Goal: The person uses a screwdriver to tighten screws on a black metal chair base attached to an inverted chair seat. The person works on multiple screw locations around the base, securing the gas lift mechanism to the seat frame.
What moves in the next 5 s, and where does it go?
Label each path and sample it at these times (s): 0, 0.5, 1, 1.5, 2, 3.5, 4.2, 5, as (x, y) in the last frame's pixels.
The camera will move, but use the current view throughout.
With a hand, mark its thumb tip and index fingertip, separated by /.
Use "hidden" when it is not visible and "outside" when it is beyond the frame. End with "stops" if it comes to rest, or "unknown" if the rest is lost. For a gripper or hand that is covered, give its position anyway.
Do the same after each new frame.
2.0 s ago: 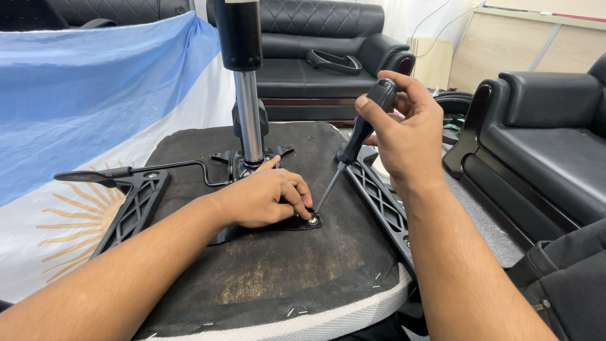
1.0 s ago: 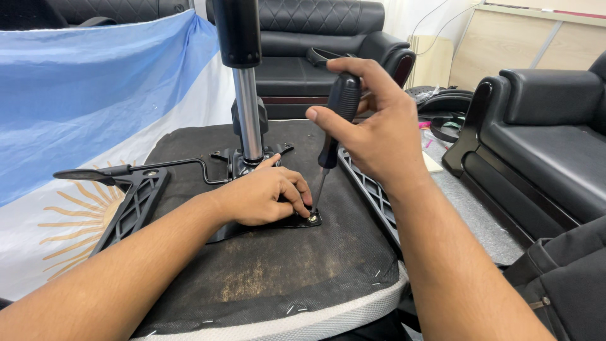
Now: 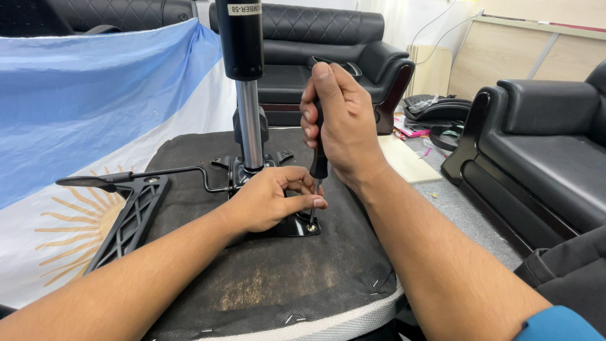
black-handled screwdriver: (319, 153) (321, 153) (321, 153) (324, 153) (364, 136) (135, 123) (49, 207) (66, 217)
brass-colored screw: (311, 227) (310, 227) (312, 228) (313, 226) (338, 192) stops
left hand: (319, 203)/(317, 201) (315, 199)/(322, 204) (316, 198)/(325, 205) (298, 210)/(321, 196) (305, 213)/(309, 216) (174, 163)/(177, 157) (40, 304)/(50, 296) outside
right hand: (321, 67)/(309, 99) (333, 86)/(302, 80) (299, 107)/(308, 77) (302, 102)/(316, 56) (368, 73)/(393, 49) (179, 69)/(173, 89) (55, 198)/(66, 181) (74, 203)/(84, 193)

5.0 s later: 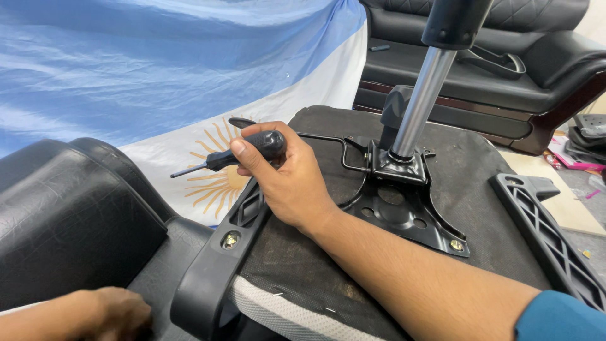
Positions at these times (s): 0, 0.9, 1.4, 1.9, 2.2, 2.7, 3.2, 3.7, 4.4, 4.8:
black-handled screwdriver: (227, 157) (288, 134) (540, 80) (544, 98) (519, 100) (470, 92) (451, 96) (460, 106) stops
brass-colored screw: hidden (202, 197) (291, 88) (364, 97) (386, 99) (421, 103) (428, 108) (449, 121) (446, 120) (443, 121)
left hand: (133, 339)/(134, 336) (207, 189)/(198, 191) (291, 80)/(288, 81) (368, 92)/(366, 93) (397, 81)/(393, 84) (418, 89)/(419, 102) (415, 86)/(425, 108) (430, 89)/(432, 103) stops
right hand: (238, 147)/(241, 141) (324, 67)/(312, 92) outside/(579, 42) outside/(575, 99) (555, 90)/(537, 99) (453, 89)/(460, 83) (432, 110)/(440, 95) (449, 114)/(456, 104) stops

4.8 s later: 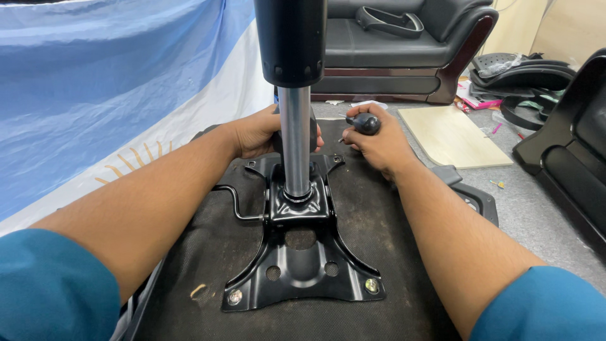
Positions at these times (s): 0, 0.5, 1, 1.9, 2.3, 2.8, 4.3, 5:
black-handled screwdriver: (358, 121) (352, 130) (349, 131) (343, 137) (342, 139) (337, 140) (334, 133) (334, 136)
brass-colored screw: (341, 140) (338, 149) (338, 151) (335, 156) (335, 157) hidden hidden hidden
left hand: (309, 123)/(319, 129) (309, 120)/(316, 131) (303, 118)/(307, 129) (297, 105)/(301, 133) (294, 102)/(300, 134) (295, 103)/(300, 135) (295, 104)/(299, 138) (294, 103)/(298, 140)
right hand: (344, 136)/(348, 117) (341, 144)/(340, 126) (337, 145)/(337, 126) (336, 156)/(331, 135) (336, 156)/(332, 133) (332, 160)/(332, 135) (334, 159)/(335, 132) (326, 160)/(335, 131)

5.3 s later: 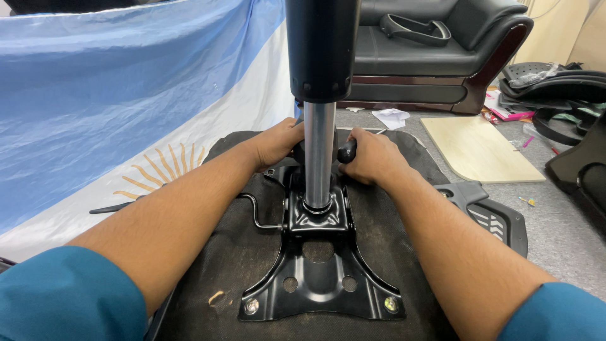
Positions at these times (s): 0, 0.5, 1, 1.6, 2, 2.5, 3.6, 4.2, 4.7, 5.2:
black-handled screwdriver: (350, 149) (359, 135) (357, 106) (357, 105) (353, 99) (297, 106) (289, 114) stops
left hand: (316, 116)/(316, 153) (291, 95)/(322, 126) (312, 117)/(322, 124) (305, 122)/(303, 120) (267, 154)/(270, 151) (271, 175)/(273, 163) (272, 171)/(275, 171) (268, 170)/(268, 173) (267, 169)/(268, 167) (267, 173)/(271, 167)
right hand: (343, 171)/(354, 143) (349, 154)/(357, 136) (335, 113)/(347, 97) (333, 101)/(332, 97) (333, 91)/(319, 113) (287, 74)/(293, 90) (281, 69)/(295, 95) (284, 66)/(296, 96) (285, 69)/(299, 98) (275, 70)/(296, 99)

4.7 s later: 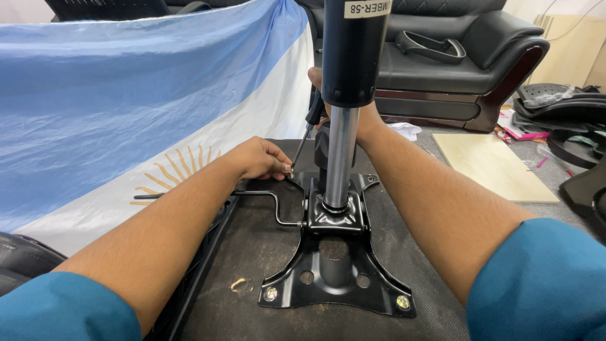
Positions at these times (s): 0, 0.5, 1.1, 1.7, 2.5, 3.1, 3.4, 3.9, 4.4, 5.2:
black-handled screwdriver: (313, 115) (312, 116) (313, 117) (296, 109) (290, 113) stops
left hand: (287, 169)/(288, 167) (287, 173)/(291, 168) (287, 173)/(291, 170) (286, 173)/(290, 170) (289, 177)/(292, 172) (286, 169)/(293, 168) (288, 161)/(296, 160) (295, 164)/(299, 162) (296, 164)/(297, 158) (297, 148)/(294, 138)
right hand: (313, 76)/(324, 103) (304, 77)/(322, 104) (303, 77)/(322, 107) (291, 65)/(290, 37) (284, 82)/(278, 49) (285, 78)/(283, 44) (287, 78)/(290, 49) (283, 83)/(282, 48) (277, 87)/(282, 52) (277, 83)/(282, 50)

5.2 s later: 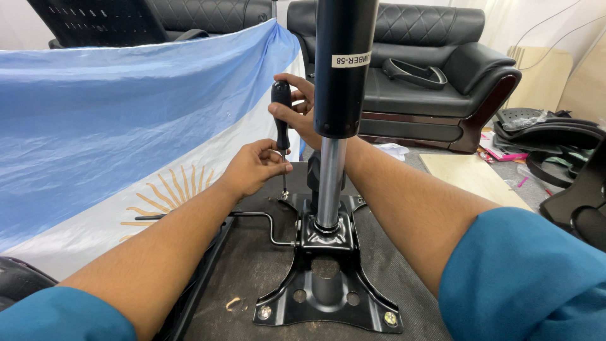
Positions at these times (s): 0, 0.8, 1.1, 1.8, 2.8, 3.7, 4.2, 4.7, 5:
left hand: (291, 168)/(288, 158) (289, 157)/(283, 146) (285, 156)/(285, 146) (284, 152)/(286, 147) (287, 147)/(279, 141) (287, 147)/(278, 143) (274, 145)/(285, 139) (277, 145)/(285, 142) (268, 142)/(288, 143)
right hand: (273, 109)/(278, 78) (282, 103)/(269, 76) (277, 109)/(275, 79) (267, 116)/(275, 80) (265, 124)/(283, 108) (266, 122)/(283, 116) (273, 118)/(280, 99) (276, 113)/(282, 86) (277, 118)/(274, 76)

